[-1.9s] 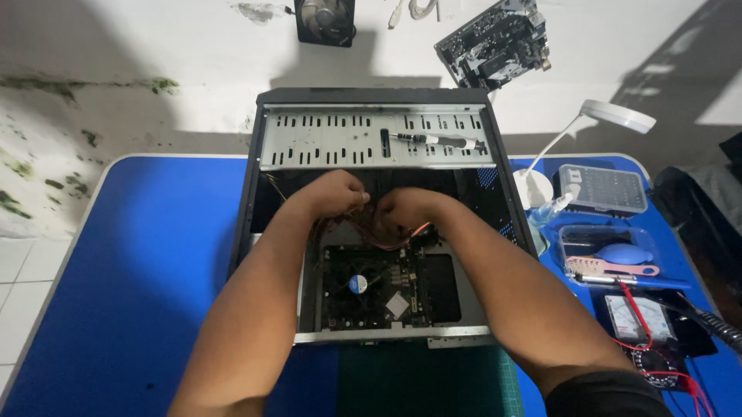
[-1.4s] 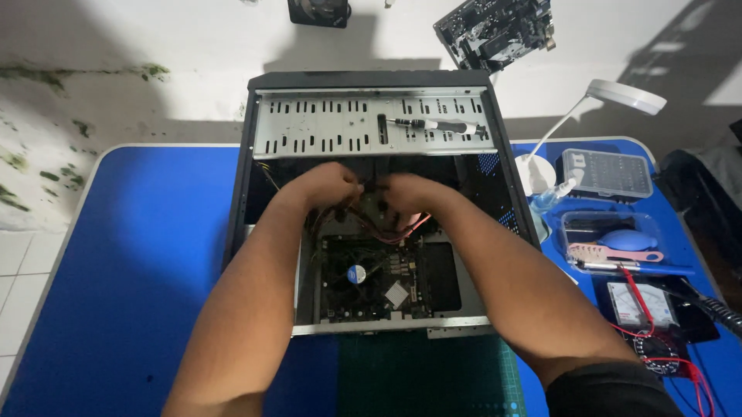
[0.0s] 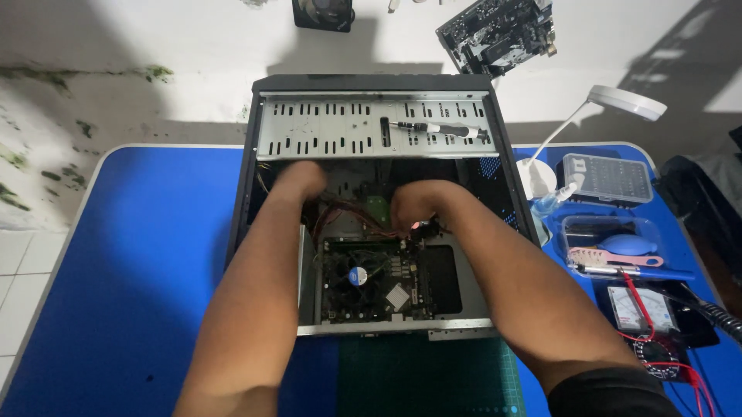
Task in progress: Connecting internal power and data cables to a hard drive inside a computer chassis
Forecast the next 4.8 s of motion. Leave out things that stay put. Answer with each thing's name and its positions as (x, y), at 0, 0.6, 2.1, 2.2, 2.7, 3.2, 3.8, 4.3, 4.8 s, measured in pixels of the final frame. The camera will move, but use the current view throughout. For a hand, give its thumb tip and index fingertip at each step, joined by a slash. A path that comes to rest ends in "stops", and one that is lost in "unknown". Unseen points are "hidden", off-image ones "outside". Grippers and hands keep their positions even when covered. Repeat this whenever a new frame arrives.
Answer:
left hand: (318, 180)/(318, 185) (337, 190)/(331, 197) (345, 194)/(332, 202) (337, 191)/(328, 201) (316, 209)/(311, 209) (316, 195)/(302, 193) (334, 169)/(340, 177) (317, 185)/(312, 204) (321, 184)/(312, 190)
right hand: (402, 232)/(400, 229) (364, 221)/(347, 201) (373, 198)/(367, 195) (374, 198)/(368, 195) (378, 197)/(373, 190) (376, 201)/(373, 191) (374, 203)/(366, 189) (382, 197)/(372, 190) (405, 202)/(400, 203)

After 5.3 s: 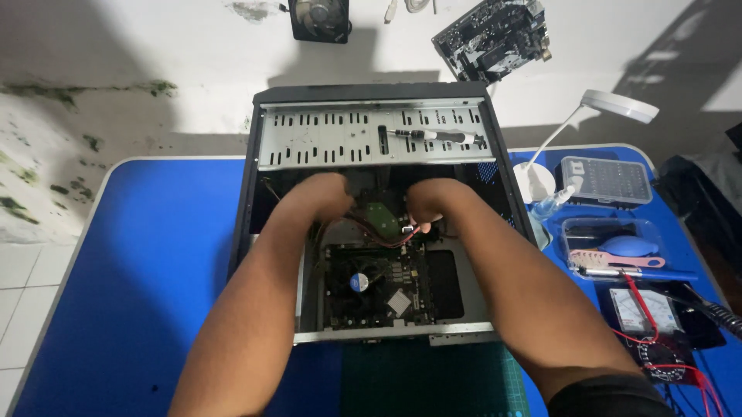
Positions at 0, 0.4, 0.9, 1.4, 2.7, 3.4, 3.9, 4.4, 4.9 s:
hard drive with green circuit board: (388, 219) (388, 219) (388, 219) (388, 219) (388, 219) (394, 222) (407, 202) (419, 200) (416, 188)
multicolored power cable bundle: (372, 233) (373, 231) (377, 202) (379, 200) (379, 214) (372, 217) (369, 224) stops
red SATA data cable: hidden hidden (452, 235) (452, 235) hidden hidden (447, 233) (435, 223) (424, 213)
left hand: (350, 203)/(341, 206) (375, 214)/(369, 209) (378, 209)/(376, 215) (376, 204)/(375, 212) (369, 222)/(364, 220) stops
right hand: (423, 230)/(413, 225) (411, 219)/(402, 219) (394, 202)/(389, 210) (391, 205)/(386, 208) (393, 213)/(399, 206) (401, 219)/(411, 207) (428, 207)/(436, 201) (446, 198)/(453, 200) (443, 195)/(449, 198)

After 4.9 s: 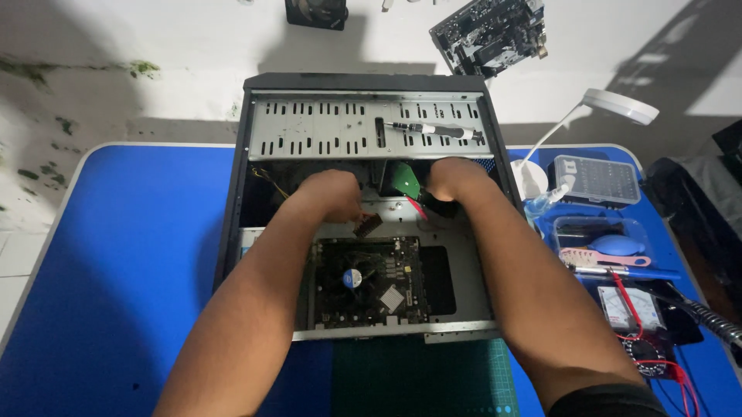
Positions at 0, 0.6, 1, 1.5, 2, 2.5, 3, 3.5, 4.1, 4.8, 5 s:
left hand: (363, 216)/(354, 212) (371, 209)/(361, 206) (370, 210)/(363, 208) (366, 215)/(362, 211) (363, 209)/(355, 211) (353, 217)/(339, 205) (357, 232)/(349, 221) (359, 231)/(360, 232) (371, 233)/(366, 235) (367, 214)/(365, 211) (370, 218)/(366, 218)
right hand: (438, 191)/(443, 193) (426, 174)/(432, 172) (422, 168)/(427, 163) (413, 192)/(419, 199) (379, 217)/(373, 216) (374, 222)/(377, 226) (388, 225)/(397, 229) (380, 226)/(389, 234) (385, 231)/(393, 231) (375, 230)/(382, 231) (374, 228)/(377, 230)

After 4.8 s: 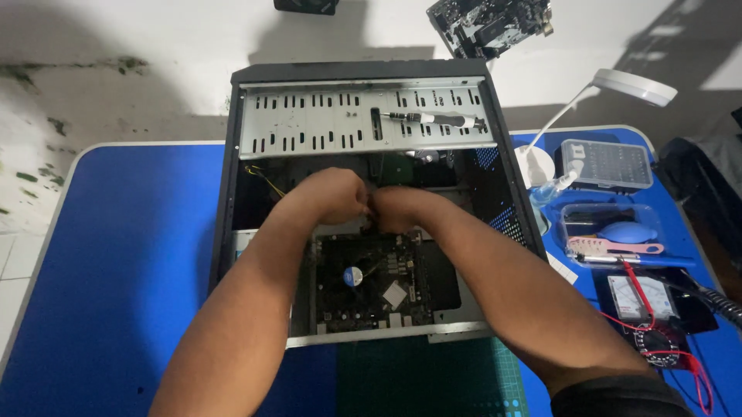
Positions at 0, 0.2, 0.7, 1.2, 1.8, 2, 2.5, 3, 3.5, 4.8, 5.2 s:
multicolored power cable bundle: (371, 215) (370, 217) (377, 215) (379, 216) (378, 231) (379, 233) (368, 228) (364, 230) (362, 235) (368, 237) (370, 237)
left hand: (367, 211)/(364, 207) (369, 215)/(365, 214) (375, 225)/(374, 223) (377, 223)/(374, 223) (382, 229)/(370, 227) (386, 227)/(371, 222) (359, 236)/(353, 237) (360, 215)/(352, 214) (352, 220)/(350, 218) stops
right hand: (376, 225)/(384, 225) (375, 223)/(378, 225) (385, 224)/(390, 226) (397, 222)/(399, 228) (391, 226)/(390, 226) (392, 227)/(392, 228) (396, 224)/(392, 225) (387, 228)/(393, 228) (391, 226)/(391, 225) (404, 224)/(401, 227) (392, 229)/(394, 226)

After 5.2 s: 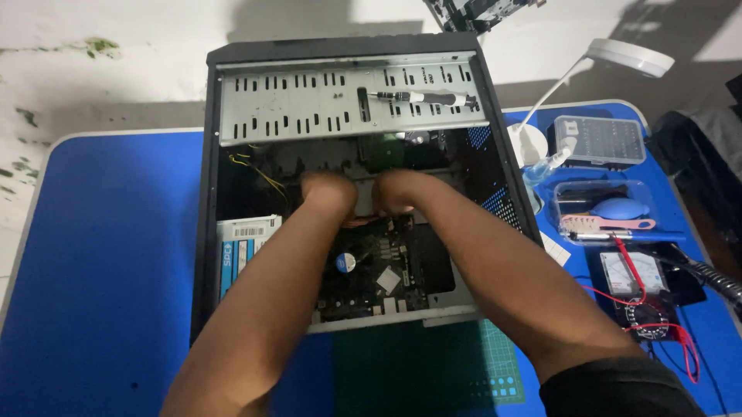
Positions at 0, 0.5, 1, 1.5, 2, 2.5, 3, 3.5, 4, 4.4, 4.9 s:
multicolored power cable bundle: (362, 220) (358, 220) (359, 219) (361, 214) (342, 207) (342, 207) (341, 207) (341, 207) (339, 207) (340, 208) (345, 211)
left hand: (343, 204)/(341, 200) (349, 207)/(344, 204) (348, 207)/(346, 203) (374, 222)/(348, 219) (333, 172)/(330, 173) (323, 178)/(313, 179) (325, 180)/(313, 181) (325, 180)/(312, 179) (324, 181)/(312, 182) (322, 184)/(312, 184) (331, 179)/(316, 176)
right hand: (384, 211)/(386, 208) (376, 214)/(379, 209) (377, 211)/(375, 209) (386, 209)/(377, 210) (382, 203)/(374, 207) (393, 168)/(405, 169) (415, 161)/(428, 157) (426, 157)/(437, 152) (404, 154)/(418, 126) (416, 152)/(418, 135) (413, 146)/(416, 137)

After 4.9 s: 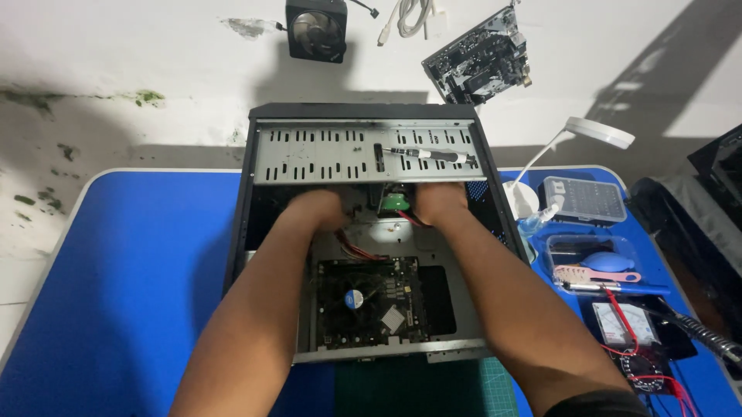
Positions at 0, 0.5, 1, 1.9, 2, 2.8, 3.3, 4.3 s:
hard drive with green circuit board: (398, 200) (393, 204) (389, 204) (376, 219) (377, 218) (373, 210) (374, 211) (379, 222)
red SATA data cable: (408, 218) (461, 200) (468, 208) (419, 247) stops
left hand: (346, 222)/(330, 219) (350, 221)/(335, 217) (362, 218)/(351, 216) (378, 222)/(367, 220) (377, 219)/(368, 218) (368, 202)/(348, 213) (373, 199)/(349, 210) (394, 197)/(363, 194)
right hand: (420, 197)/(423, 189) (419, 218)/(420, 215) (417, 208)/(416, 210) (396, 217)/(387, 210) (397, 215)/(395, 210) (372, 207)/(370, 222) (367, 208)/(362, 216) (375, 242)/(363, 226)

